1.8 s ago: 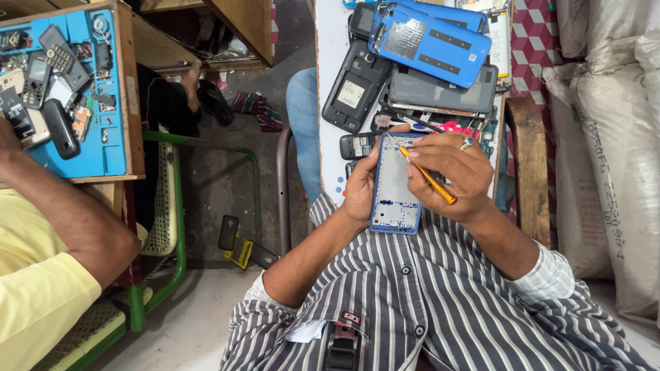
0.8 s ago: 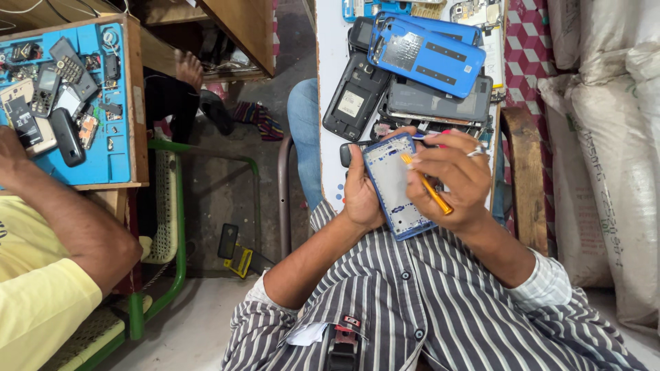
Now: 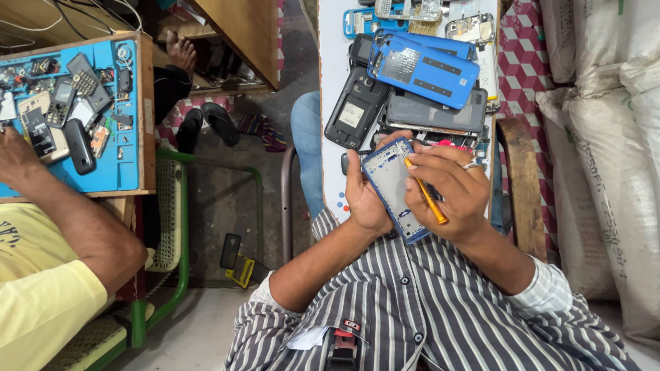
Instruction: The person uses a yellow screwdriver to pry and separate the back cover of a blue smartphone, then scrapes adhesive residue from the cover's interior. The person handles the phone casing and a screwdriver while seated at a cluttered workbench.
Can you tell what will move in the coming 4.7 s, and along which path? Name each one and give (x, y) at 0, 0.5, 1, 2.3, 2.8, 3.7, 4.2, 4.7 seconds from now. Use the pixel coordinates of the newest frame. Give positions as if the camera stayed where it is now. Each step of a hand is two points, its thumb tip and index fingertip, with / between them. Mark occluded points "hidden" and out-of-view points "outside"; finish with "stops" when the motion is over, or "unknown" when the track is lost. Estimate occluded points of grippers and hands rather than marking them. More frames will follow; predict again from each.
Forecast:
blue smartphone frame: (398, 191) (397, 193) (401, 188) (440, 200) (434, 199) (419, 170) (423, 173) (417, 178)
yellow screwdriver: (422, 187) (416, 190) (456, 188) (501, 154) (489, 158) (412, 221) (414, 216) (425, 209)
left hand: (346, 150)/(405, 135) (353, 150)/(403, 139) (341, 147)/(402, 131) (416, 174)/(451, 170) (414, 165)/(464, 178) (388, 153)/(432, 164) (391, 157)/(431, 169) (388, 163)/(427, 169)
right hand: (410, 177)/(414, 169) (399, 180)/(404, 174) (441, 174)/(447, 167) (467, 157)/(466, 147) (460, 155)/(463, 142) (398, 213)/(395, 207) (401, 209)/(401, 205) (415, 198)/(417, 193)

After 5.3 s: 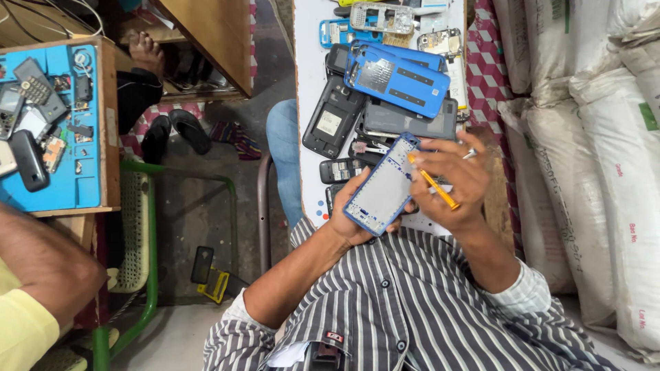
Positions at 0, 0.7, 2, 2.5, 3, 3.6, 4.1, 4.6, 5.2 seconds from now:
blue smartphone frame: (387, 184) (389, 170) (389, 166) (392, 163) (397, 188) (391, 200) (382, 213) stops
yellow screwdriver: (430, 180) (395, 222) (383, 221) (391, 215) (478, 175) (451, 170) (467, 126) (481, 135) (457, 138)
left hand: (364, 168)/(405, 175) (361, 160)/(403, 165) (359, 158)/(400, 162) (363, 159)/(404, 164) (402, 219)/(399, 172) (394, 215)/(401, 175) (320, 149)/(302, 115) (121, 20)/(77, 9) (65, 4)/outside
right hand: (414, 175)/(417, 168) (380, 205)/(382, 199) (371, 212)/(372, 211) (374, 211)/(375, 208) (462, 167)/(459, 163) (437, 164)/(434, 155) (445, 133)/(452, 122) (456, 136)/(464, 126) (431, 144)/(439, 133)

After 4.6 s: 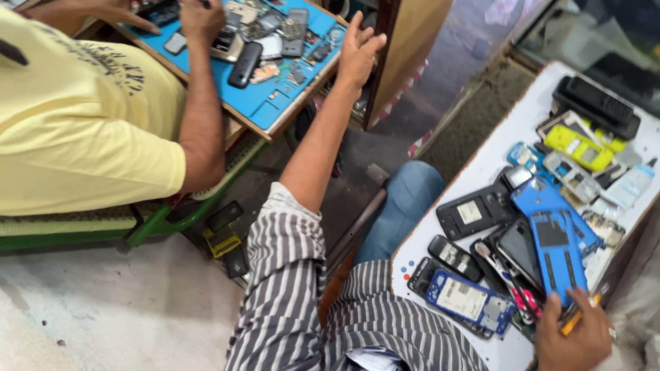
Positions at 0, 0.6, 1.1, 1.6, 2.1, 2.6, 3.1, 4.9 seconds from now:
yellow screwdriver: (580, 314) (559, 301) (565, 319) (555, 334) (552, 338) (557, 339) (543, 342) (491, 345)
left hand: (385, 36)/(360, 8) (364, 3)/outside unknown
right hand: (555, 297)/(567, 296) (531, 288)/(545, 285) (541, 302)/(552, 299) (533, 316)/(544, 317) (530, 320)/(541, 320) (535, 321)/(546, 318) (526, 325)/(535, 318) (474, 334)/(483, 328)

